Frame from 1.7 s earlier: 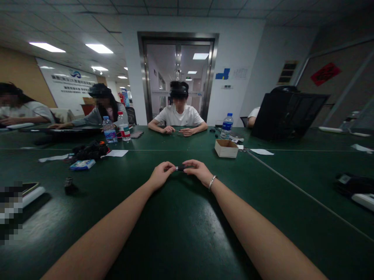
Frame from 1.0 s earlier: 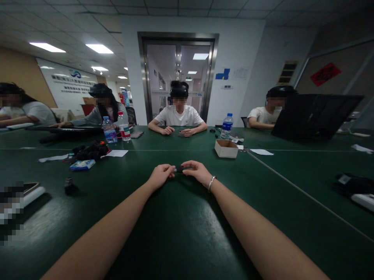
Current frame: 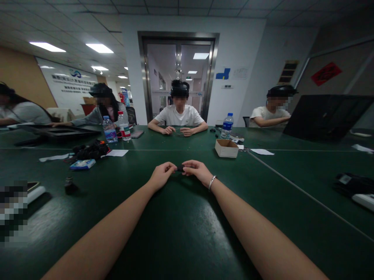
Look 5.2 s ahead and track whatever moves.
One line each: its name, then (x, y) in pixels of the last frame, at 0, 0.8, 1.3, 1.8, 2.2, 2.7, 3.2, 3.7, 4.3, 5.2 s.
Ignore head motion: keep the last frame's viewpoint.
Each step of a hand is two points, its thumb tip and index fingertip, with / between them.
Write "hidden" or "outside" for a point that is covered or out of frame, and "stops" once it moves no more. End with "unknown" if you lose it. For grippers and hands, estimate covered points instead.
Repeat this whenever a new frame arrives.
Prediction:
left hand: (175, 167)/(177, 169) (214, 217)/(228, 207) unknown

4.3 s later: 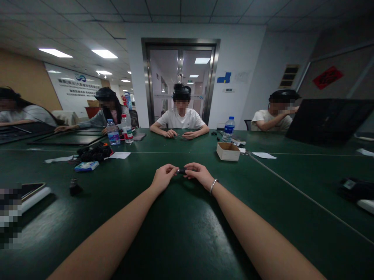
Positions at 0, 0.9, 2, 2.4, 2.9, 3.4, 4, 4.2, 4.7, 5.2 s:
left hand: (178, 168)/(177, 171) (179, 171)/(177, 166) (176, 165)/(173, 177) (177, 166)/(176, 176) (179, 170)/(180, 171) (179, 168)/(179, 176) (179, 169)/(178, 175) (180, 171)/(179, 170) (178, 169)/(178, 170) (179, 169)/(178, 173)

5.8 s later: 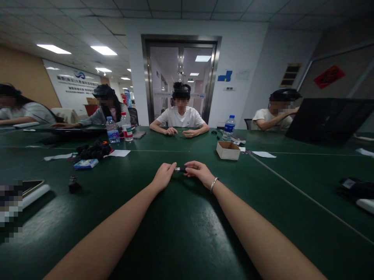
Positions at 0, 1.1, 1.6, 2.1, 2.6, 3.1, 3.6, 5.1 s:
small black connector with metal tip: (182, 169) (182, 170) (182, 170) (181, 171) (182, 174) (250, 176) (289, 183) (290, 185)
small black connector with metal tip: (74, 184) (74, 184) (74, 184) (74, 184) (74, 184) hidden hidden (83, 177)
left hand: (176, 166)/(176, 171) (178, 169)/(178, 164) (178, 169)/(179, 166) (177, 167)/(179, 167) (183, 171)/(183, 168) (109, 161)/(105, 153) (83, 171)/(80, 169) (98, 175)/(95, 175)
right hand: (186, 170)/(185, 166) (185, 171)/(184, 166) (185, 170)/(184, 166) (184, 173)/(184, 168) (176, 179)/(175, 177) (241, 179)/(240, 177) (280, 179)/(280, 183) (290, 182)/(288, 181)

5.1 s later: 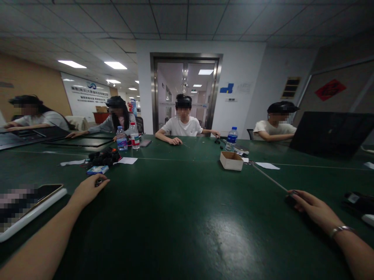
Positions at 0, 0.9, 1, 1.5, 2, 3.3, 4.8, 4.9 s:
small black connector with metal tip: (99, 183) (136, 180) (146, 180) (184, 178) (191, 180) (188, 176) stops
left hand: (110, 181)/(107, 181) (143, 183)/(141, 179) (152, 185)/(151, 180) (189, 185)/(189, 178) (190, 179)/(191, 180) (184, 177)/(183, 175) stops
right hand: (293, 195)/(291, 193) (289, 191)/(293, 190) (287, 191)/(295, 187) (235, 180)/(232, 175) (184, 185)/(188, 183) (189, 178)/(189, 172) stops

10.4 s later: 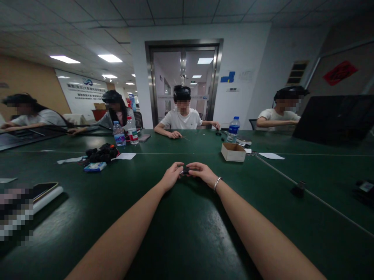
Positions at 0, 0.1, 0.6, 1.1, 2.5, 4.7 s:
left hand: (182, 167)/(184, 165) (184, 170)/(185, 165) (180, 165)/(182, 164) (182, 172)/(184, 172) (179, 171)/(177, 177) (208, 184)/(205, 179)
right hand: (188, 173)/(187, 166) (189, 172)/(187, 166) (187, 172)/(187, 167) (187, 175)/(187, 171) (183, 179)/(182, 172) (188, 172)/(186, 167)

